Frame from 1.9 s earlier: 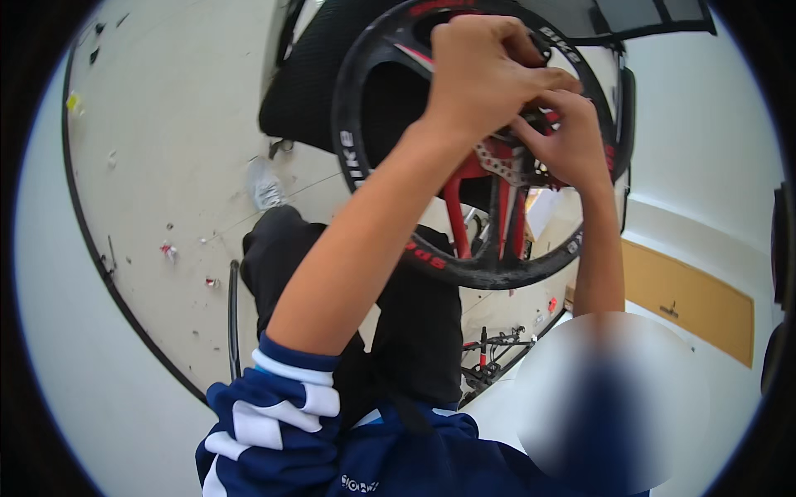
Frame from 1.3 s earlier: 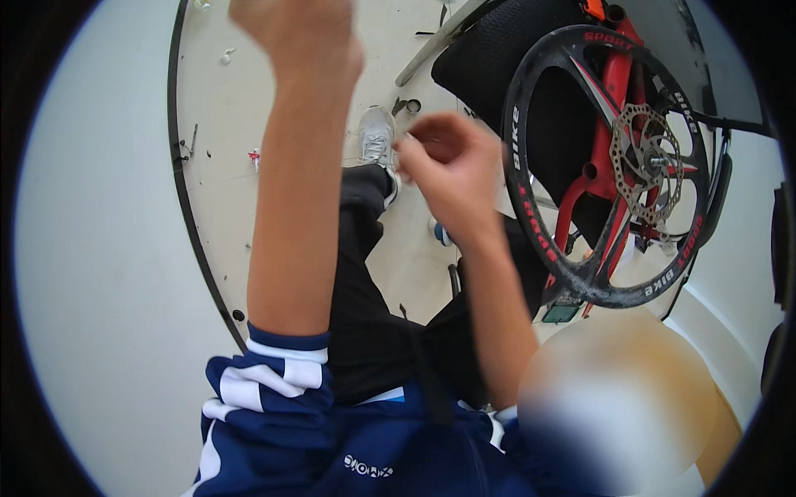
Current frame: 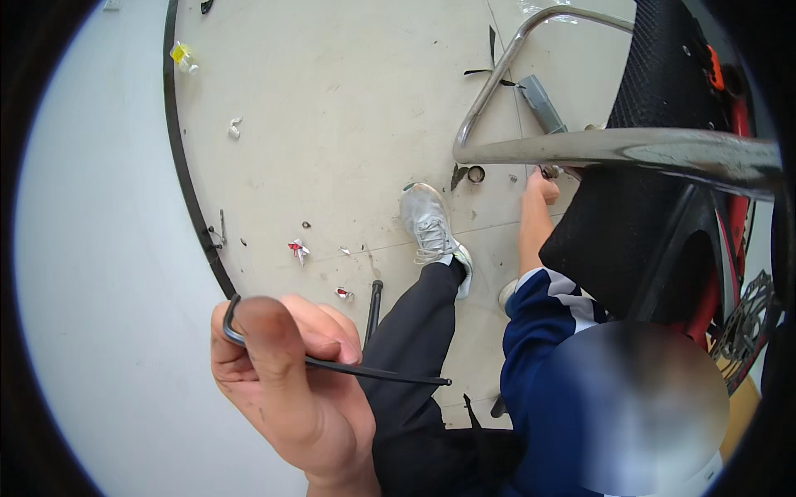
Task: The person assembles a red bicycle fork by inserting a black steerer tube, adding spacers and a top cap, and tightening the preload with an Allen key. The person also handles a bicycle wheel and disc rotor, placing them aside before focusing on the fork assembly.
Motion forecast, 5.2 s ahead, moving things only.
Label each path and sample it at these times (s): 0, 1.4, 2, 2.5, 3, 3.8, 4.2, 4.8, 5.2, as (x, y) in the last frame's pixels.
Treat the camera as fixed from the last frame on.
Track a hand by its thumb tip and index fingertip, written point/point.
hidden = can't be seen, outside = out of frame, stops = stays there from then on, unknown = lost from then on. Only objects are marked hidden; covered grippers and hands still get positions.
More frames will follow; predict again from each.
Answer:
black Allen key: (330, 365) (752, 304) hidden hidden hidden (760, 236) hidden hidden hidden
right hand: (535, 166)/(537, 177) (722, 211)/(715, 191) (746, 349)/(749, 332) (743, 346)/(750, 325) (738, 342)/(746, 328) (707, 394)/(716, 387) (740, 366)/(744, 344) (738, 338)/(740, 321) (736, 338)/(741, 321)

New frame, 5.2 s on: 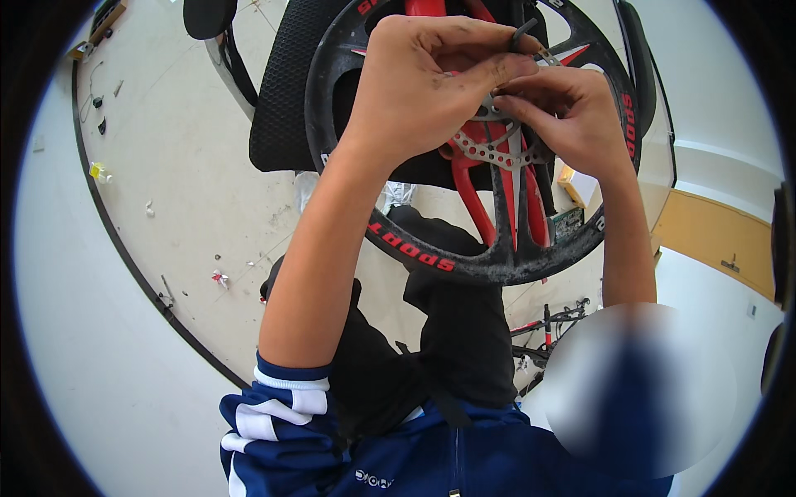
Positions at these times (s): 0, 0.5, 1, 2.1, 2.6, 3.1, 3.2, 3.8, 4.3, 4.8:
silver disc brake rotor: (500, 124) (500, 124) (500, 124) (500, 124) (500, 124) (500, 124) (500, 124) (500, 124) (525, 103) outside
black Allen key: (514, 47) (548, 59) (537, 60) (508, 59) (540, 71) (528, 57) (520, 66) (405, 39) (384, 56) (292, 173)
left hand: (512, 67)/(518, 43) (537, 79)/(538, 51) (525, 74)/(525, 43) (515, 72)/(501, 43) (525, 90)/(530, 61) (517, 73)/(521, 46) (514, 74)/(520, 46) (406, 47)/(407, 54) (418, 57)/(426, 77) (292, 166)/(306, 176)
right hand: (508, 105)/(499, 88) (519, 97)/(508, 82) (518, 94)/(508, 82) (504, 123)/(501, 101) (513, 110)/(504, 99) (512, 106)/(504, 94) (508, 115)/(505, 101) (472, 16)/(475, 12) (544, 65)/(535, 72) outside/(537, 11)

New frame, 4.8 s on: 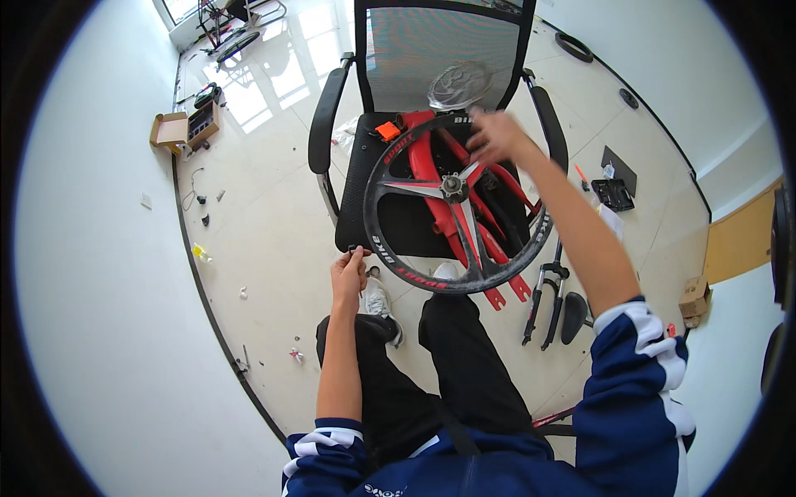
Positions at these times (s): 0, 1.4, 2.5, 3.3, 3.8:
silver disc brake rotor: (460, 86) hidden hidden (455, 117) hidden
black Allen key: (359, 251) (353, 276) (499, 323) (485, 321) (489, 320)
left hand: (360, 246)/(368, 254) (357, 273)/(357, 277) (408, 274)/(420, 280) (386, 216)/(389, 235) (365, 232)/(367, 256)
right hand: (470, 117)/(470, 133) (520, 373)/(515, 384) (500, 326)/(497, 350) (483, 325)/(484, 347) (481, 328)/(485, 346)

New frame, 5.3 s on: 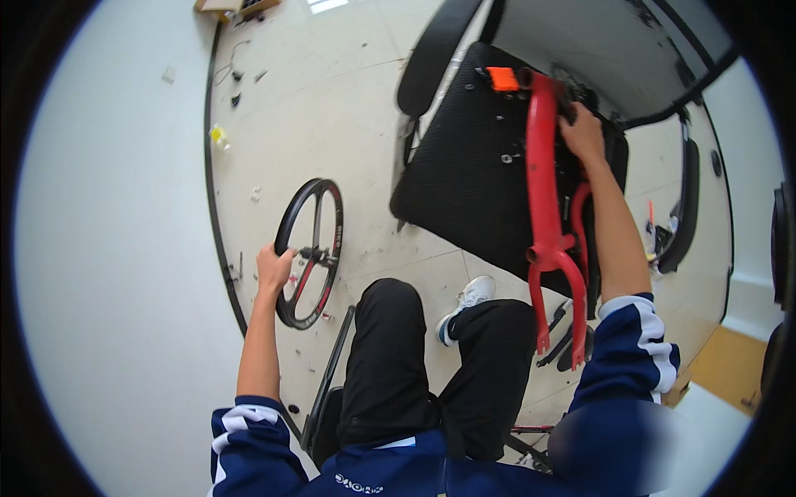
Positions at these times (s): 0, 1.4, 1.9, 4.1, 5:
black three-spoke bicycle wheel: (310, 255) (338, 255) (352, 253) stops
silver disc brake rotor: hidden (333, 249) (327, 241) (350, 293) (350, 293)
black Allen key: hidden (360, 240) (366, 238) (552, 236) (552, 236)
red bicycle frame: (544, 193) (544, 193) (544, 193) (462, 206) (541, 198)
left hand: (291, 251)/(285, 257) (312, 308)/(311, 316) (326, 248)/(333, 255) (449, 264)/(443, 262) (489, 167)/(485, 155)
right hand: (561, 113)/(569, 105) (355, 245)/(353, 254) (367, 248)/(374, 258) (445, 331)/(464, 330) (553, 229)/(568, 215)

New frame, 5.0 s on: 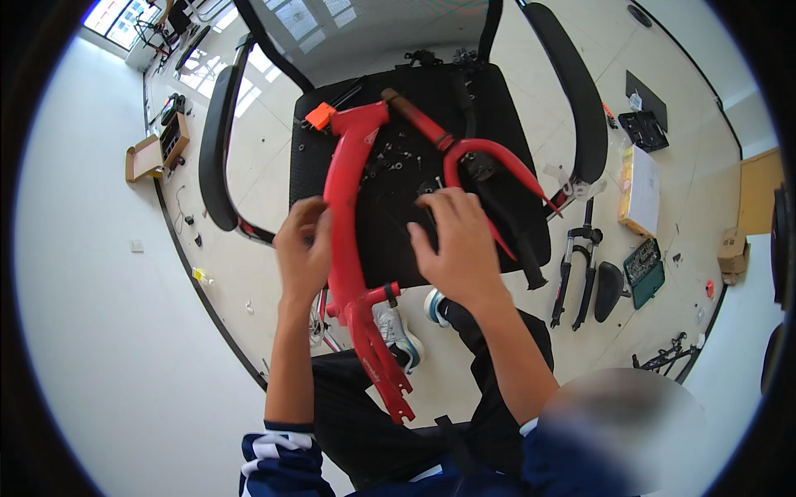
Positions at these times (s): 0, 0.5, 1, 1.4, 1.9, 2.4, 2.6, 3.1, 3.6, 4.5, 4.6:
red bicycle frame: (345, 236) (345, 236) (345, 236) (345, 236) (339, 247) (334, 232) (325, 243) (343, 279) (350, 284) (407, 312) (411, 311)
red bicycle fork: (455, 147) (446, 146) (410, 106) (402, 137) (509, 188) (573, 201) (583, 250) (600, 294) (598, 287) (489, 381) (473, 387)
left hand: (328, 212)/(324, 203) (446, 169)/(428, 168) (413, 127)/(393, 121) (404, 166)/(384, 153) (363, 159)/(319, 151) (349, 178)/(315, 160) (337, 205)/(303, 186) (367, 258)/(333, 232) (377, 272)/(338, 245) (420, 306)/(396, 284) (414, 305)/(401, 278)
right hand: (419, 226)/(427, 202) (487, 227)/(500, 215) (498, 218)/(506, 207) (506, 245)/(499, 198) (532, 204)/(530, 222) (591, 218)/(593, 231) (602, 260)/(620, 261) (629, 295)/(654, 279) (638, 272)/(657, 244) (531, 347)/(540, 344) (512, 358)/(523, 358)

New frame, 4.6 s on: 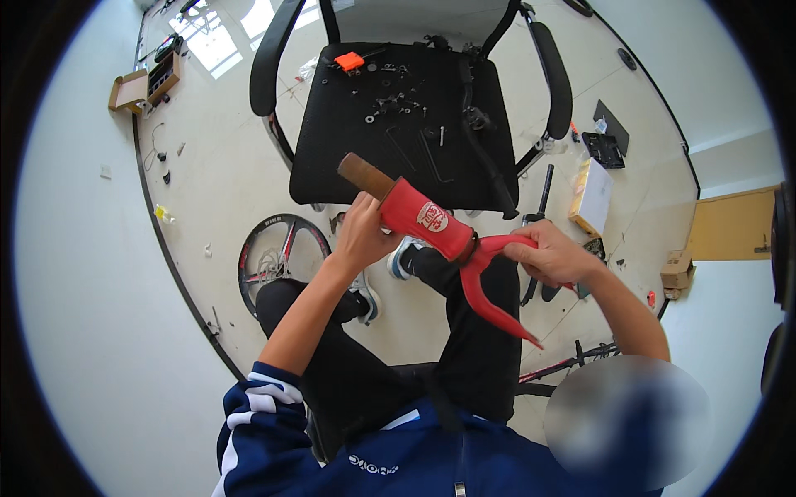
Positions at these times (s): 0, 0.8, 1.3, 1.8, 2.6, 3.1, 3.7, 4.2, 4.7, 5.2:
red bicycle frame: (408, 217) (416, 240) (382, 234) (372, 240) (374, 235) (374, 235) (384, 251) (393, 244) (389, 263) (386, 241)
red bicycle fork: (480, 252) (432, 287) (397, 285) (381, 289) (381, 289) (381, 289) (381, 289) (381, 289) (381, 310) (382, 291)
black handlebar stem: (476, 119) (476, 119) (476, 119) (476, 119) (397, 141) (383, 158) (373, 162) (383, 158) (380, 176) (384, 173)
left hand: (401, 227)/(398, 196) (426, 246)/(419, 213) (381, 245)/(373, 211) (364, 224)/(364, 210) (347, 149)/(355, 149) (363, 164)/(366, 158) (392, 211)/(381, 206) (391, 189)/(398, 195) (414, 311)/(384, 290) (404, 288)/(373, 277)
right hand: (500, 249)/(504, 263) (455, 289)/(465, 314) (419, 284)/(424, 308) (426, 254)/(427, 249) (401, 159)/(407, 137) (396, 173)/(392, 151) (382, 174)/(382, 155) (398, 170)/(391, 153) (392, 189)/(391, 171) (398, 187)/(395, 163)

